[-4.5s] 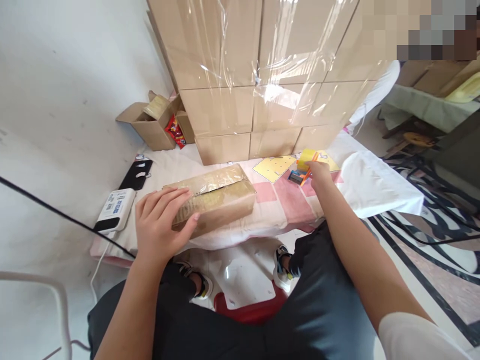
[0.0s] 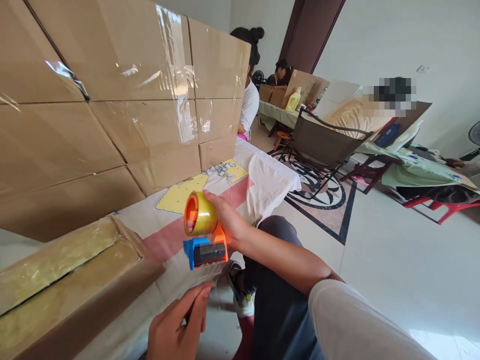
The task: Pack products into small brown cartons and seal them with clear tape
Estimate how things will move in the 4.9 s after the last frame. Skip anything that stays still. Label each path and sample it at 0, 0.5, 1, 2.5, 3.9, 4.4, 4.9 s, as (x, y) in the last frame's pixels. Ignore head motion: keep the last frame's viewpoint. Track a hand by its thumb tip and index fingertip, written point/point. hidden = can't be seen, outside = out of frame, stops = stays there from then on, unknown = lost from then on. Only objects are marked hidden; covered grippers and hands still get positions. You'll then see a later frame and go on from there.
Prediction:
orange and blue tape dispenser: (204, 230) (261, 168) (253, 182) (245, 184) stops
strip of clear tape: (206, 275) (200, 297) (194, 319) outside (12, 279) (19, 284) (25, 282)
right hand: (201, 193)/(191, 206) (271, 149)/(264, 155) (257, 163)/(260, 169) unknown

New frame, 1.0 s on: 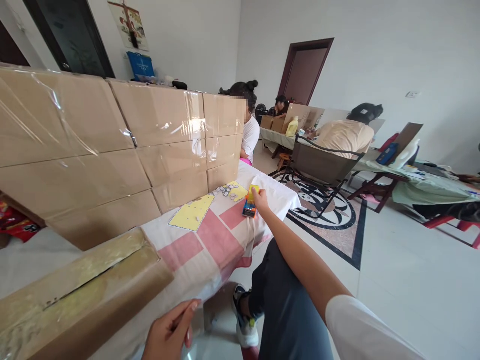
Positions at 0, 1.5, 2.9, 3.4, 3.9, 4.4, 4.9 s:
closed brown taped carton: (83, 295) (83, 295) (83, 295) (83, 295) (93, 292) stops
strip of clear tape: (195, 322) (74, 358) (87, 262) (92, 264) (94, 264) (98, 263) (99, 263)
left hand: (200, 303)/(202, 313) (87, 347)/(113, 306) (113, 312)/(101, 284) (103, 324)/(108, 299) (107, 322)/(120, 295) (115, 317)/(123, 290) (127, 309)/(136, 282)
right hand: (254, 184)/(257, 189) (39, 348)/(33, 359) (83, 282)/(98, 245) (82, 284)/(98, 248) (81, 285)/(100, 247) (82, 287)/(95, 242) (83, 286)/(96, 243)

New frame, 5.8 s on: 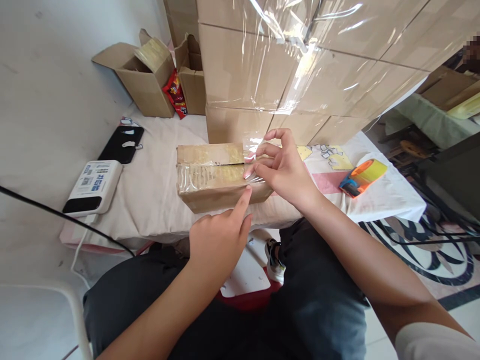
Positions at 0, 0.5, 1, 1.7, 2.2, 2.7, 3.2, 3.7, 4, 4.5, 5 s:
closed brown taped carton: (221, 176) (222, 176) (224, 176) (229, 176) (228, 177) (228, 177) (225, 178) (220, 177) (215, 182) (212, 184) (211, 186)
strip of clear tape: (252, 155) (254, 153) (255, 157) (261, 160) (256, 162) (254, 164) hidden hidden hidden hidden hidden
small white label sticker: hidden hidden hidden hidden hidden hidden hidden hidden hidden (323, 149) (332, 144)
left hand: (244, 216)/(247, 190) (250, 212)/(255, 187) (261, 206)/(259, 184) (264, 206)/(260, 184) (265, 207)/(260, 183) (266, 209)/(260, 186) (256, 202)/(245, 174) (252, 198)/(238, 170) (248, 202)/(236, 177) (255, 202)/(240, 174) (250, 205)/(235, 180)
right hand: (253, 168)/(265, 140) (253, 166)/(266, 140) (253, 159)/(268, 141) (252, 149)/(254, 150) (250, 148)/(253, 148) (249, 151)/(253, 146) (250, 153)/(252, 149) (274, 130)/(267, 143) (325, 144)/(319, 145) (322, 153)/(322, 149) (335, 142)/(332, 145)

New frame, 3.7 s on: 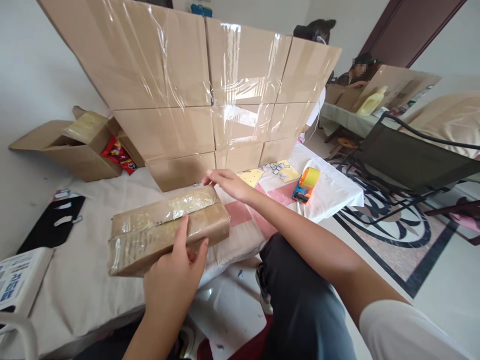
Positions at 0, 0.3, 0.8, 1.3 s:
closed brown taped carton: (169, 228) (167, 232) (164, 233) (164, 237)
left hand: (202, 241)/(184, 218) (200, 247)/(183, 224) (205, 245)/(186, 221) (202, 250)/(183, 227)
right hand: (207, 173)/(206, 184) (268, 165)/(265, 166) (272, 169)/(272, 166) (277, 160)/(276, 162)

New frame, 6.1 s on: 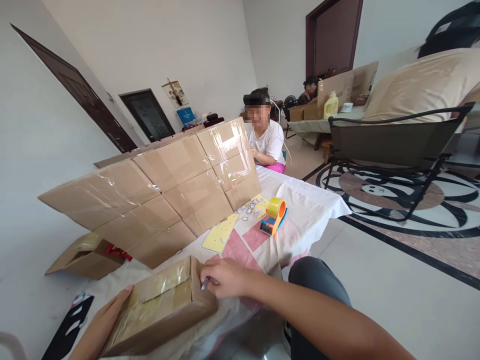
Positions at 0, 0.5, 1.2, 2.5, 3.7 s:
closed brown taped carton: (161, 306) (164, 298) (163, 297) (166, 295) (164, 310)
left hand: (130, 292)/(135, 291) (136, 282)/(137, 292) (131, 284)/(126, 298) (133, 284)/(134, 293) (140, 283)/(136, 294)
right hand: (209, 285)/(204, 287) (208, 275)/(206, 281) (206, 278)/(205, 282) (200, 289)/(204, 277) (199, 309)/(196, 295)

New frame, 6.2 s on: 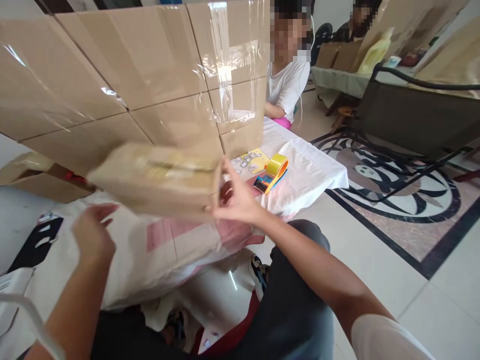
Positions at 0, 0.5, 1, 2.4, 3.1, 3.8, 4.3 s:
closed brown taped carton: (161, 182) (285, 131) (236, 127) stops
open brown carton with flaps: (41, 178) (41, 178) (41, 178) (41, 178) (41, 178) (38, 174) outside
left hand: (101, 210)/(111, 210) (208, 223)/(208, 207) (209, 223)/(208, 207) (59, 231)/(50, 239) unknown
right hand: (205, 213)/(226, 156) (294, 154)/(334, 134) unknown

